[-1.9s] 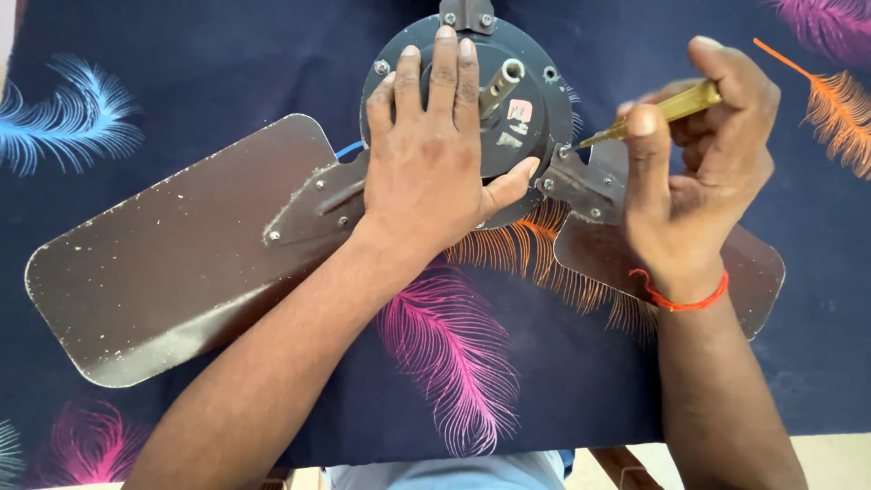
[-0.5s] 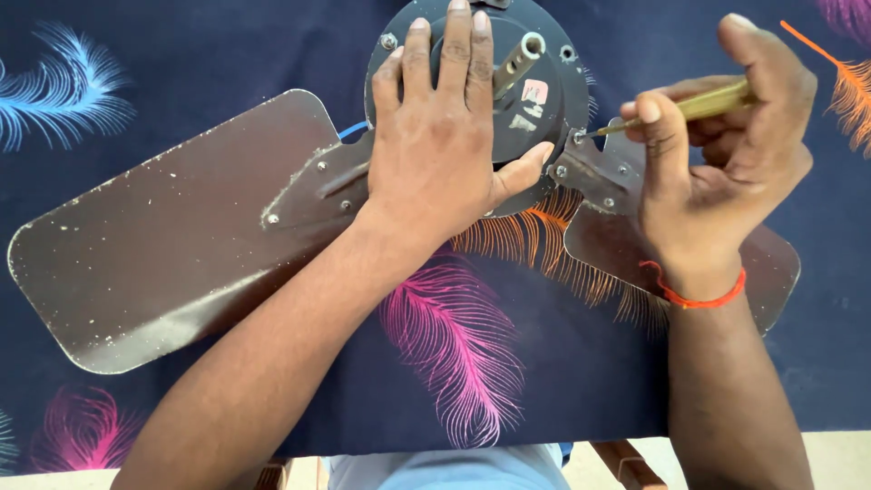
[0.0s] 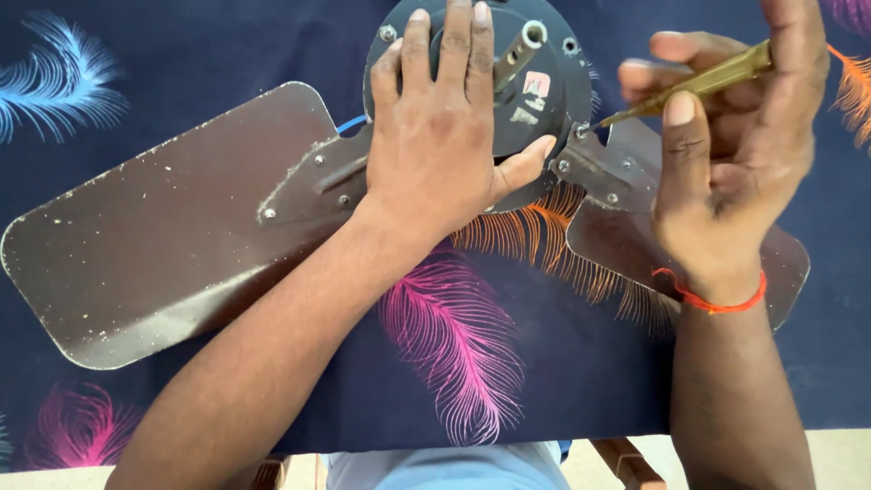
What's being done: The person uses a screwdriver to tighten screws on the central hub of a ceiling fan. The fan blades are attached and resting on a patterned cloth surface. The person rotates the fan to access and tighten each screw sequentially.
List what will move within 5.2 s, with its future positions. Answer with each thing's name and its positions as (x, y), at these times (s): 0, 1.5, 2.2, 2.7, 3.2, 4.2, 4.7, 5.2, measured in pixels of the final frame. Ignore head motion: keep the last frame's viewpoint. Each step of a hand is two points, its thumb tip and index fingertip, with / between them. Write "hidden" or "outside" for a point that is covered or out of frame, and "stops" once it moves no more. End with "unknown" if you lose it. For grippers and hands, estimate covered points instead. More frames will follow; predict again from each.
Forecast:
right hand: (672, 122)/(766, 36) (634, 112)/(761, 27) (651, 109)/(756, 24) (645, 103)/(738, 38) (656, 109)/(754, 16) (657, 115)/(761, 37) (664, 92)/(745, 45) (673, 88)/(745, 55)

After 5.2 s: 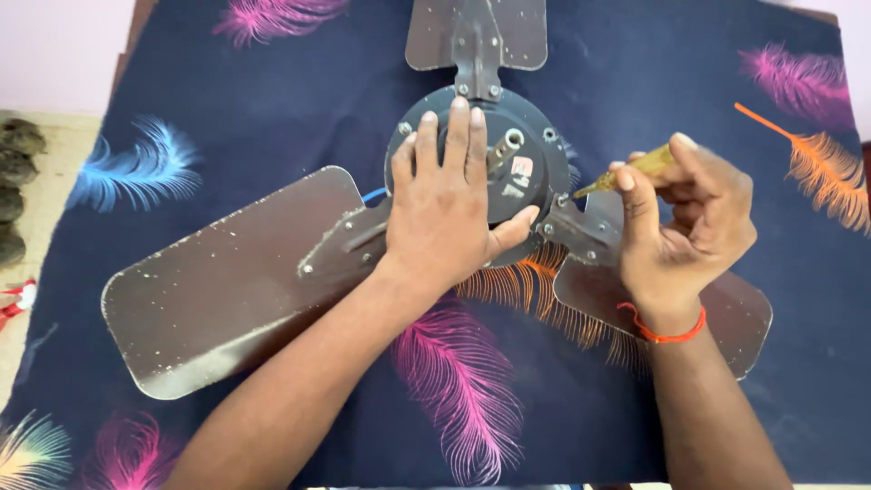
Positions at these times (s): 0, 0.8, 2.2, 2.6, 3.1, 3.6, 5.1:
right hand: (626, 167)/(676, 143) (607, 174)/(692, 150) (618, 168)/(692, 162) (622, 168)/(699, 161) (619, 166)/(682, 158) (615, 160)/(676, 141) (619, 167)/(669, 122)

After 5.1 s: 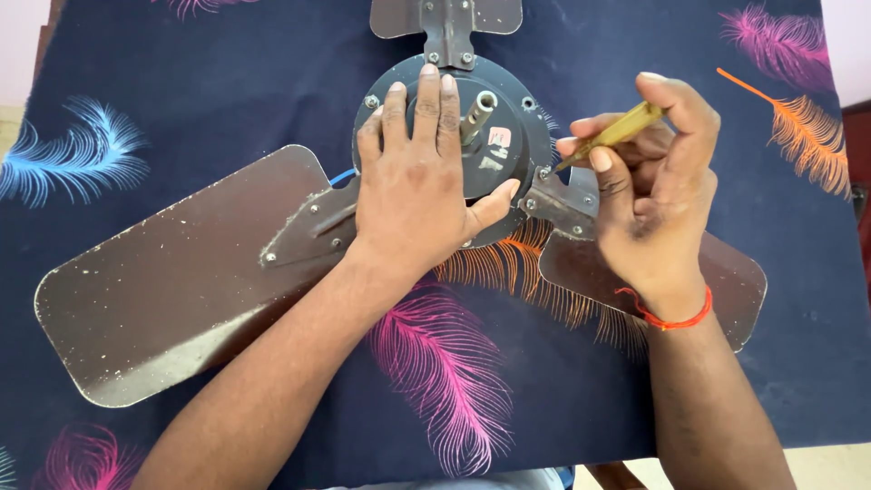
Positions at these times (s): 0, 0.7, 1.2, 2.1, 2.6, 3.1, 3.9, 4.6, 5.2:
yellow-handled screwdriver: (610, 135) (604, 153) (597, 158) (597, 159) (604, 157) (591, 169) (600, 168) (599, 168) (603, 160)
right hand: (599, 140)/(652, 89) (579, 163)/(644, 98) (581, 167)/(628, 116) (578, 164)/(627, 122) (572, 167)/(638, 114) (590, 157)/(640, 128) (601, 165)/(665, 149) stops

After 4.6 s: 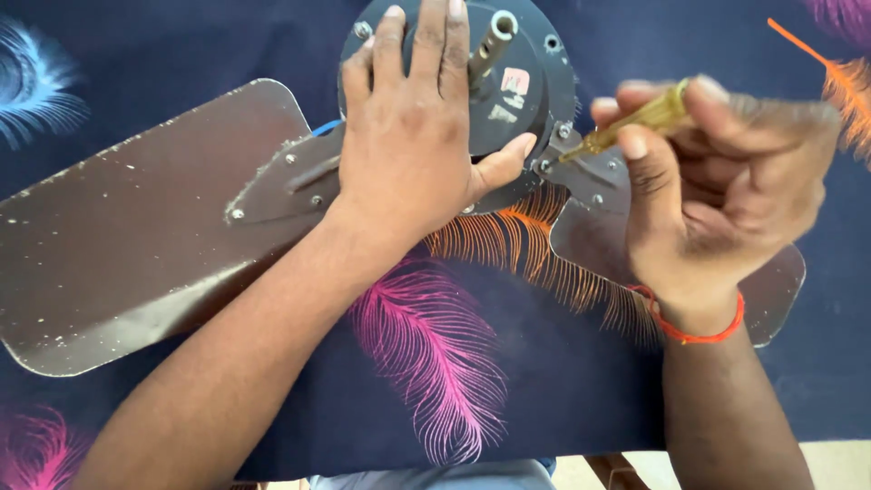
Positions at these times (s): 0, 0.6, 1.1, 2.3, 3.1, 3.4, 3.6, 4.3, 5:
yellow-handled screwdriver: (627, 125) (632, 116) (628, 128) (633, 134) (643, 122) (640, 129) (638, 134) (674, 96) (654, 77)
left hand: (521, 142)/(446, 5) (521, 142)/(448, 4) (521, 140)/(446, 4) (509, 122)/(463, 10) (512, 118)/(466, 5) (508, 119)/(462, 6) (507, 116)/(461, 6) (526, 137)/(460, 3) (525, 137)/(457, 4)
right hand: (635, 124)/(710, 115) (634, 126)/(710, 108) (612, 127)/(705, 99) (599, 137)/(699, 67) (630, 131)/(706, 73) (619, 127)/(705, 63) (616, 120)/(693, 58) (667, 122)/(740, 56) (658, 99)/(741, 33)

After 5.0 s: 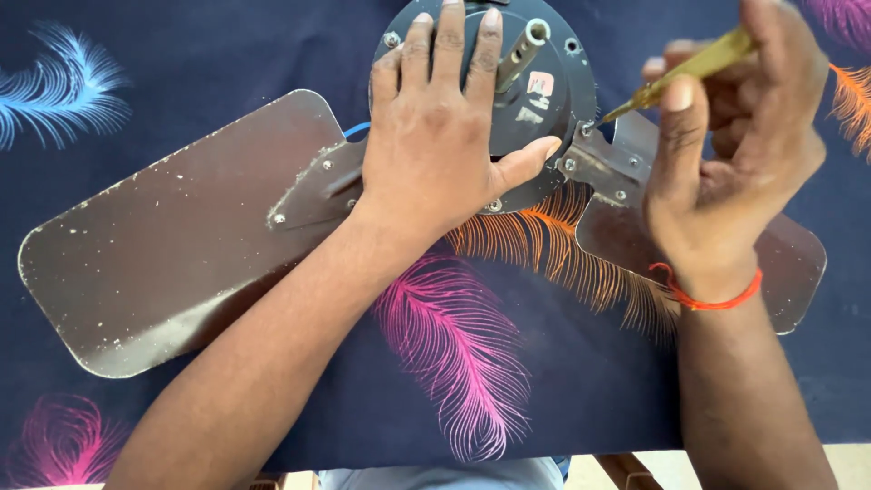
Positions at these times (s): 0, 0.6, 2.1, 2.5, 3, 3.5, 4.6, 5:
yellow-handled screwdriver: (676, 80) (670, 63) (673, 72) (684, 68) (684, 76) (682, 68) (675, 77) (683, 80)
right hand: (680, 101)/(762, 37) (670, 78)/(733, 31) (678, 81)/(744, 50) (679, 79)/(760, 44) (666, 69)/(753, 25) (690, 70)/(753, 35) (670, 75)/(745, 49) (682, 85)/(759, 54)

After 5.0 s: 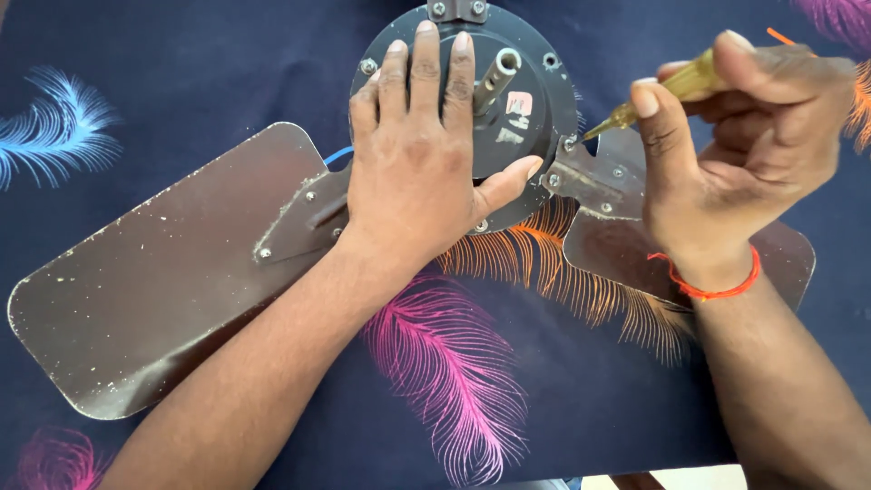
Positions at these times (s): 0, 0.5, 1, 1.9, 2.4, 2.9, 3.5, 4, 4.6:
yellow-handled screwdriver: (655, 97) (649, 86) (658, 91) (654, 77) (658, 92) (651, 81) (659, 81) (667, 93) (662, 88)
right hand: (654, 101)/(727, 69) (643, 100)/(716, 58) (643, 93)/(725, 58) (644, 112)/(721, 56) (637, 98)/(726, 49) (656, 111)/(721, 42) (663, 96)/(735, 45) (650, 89)/(736, 57) (644, 103)/(728, 55)

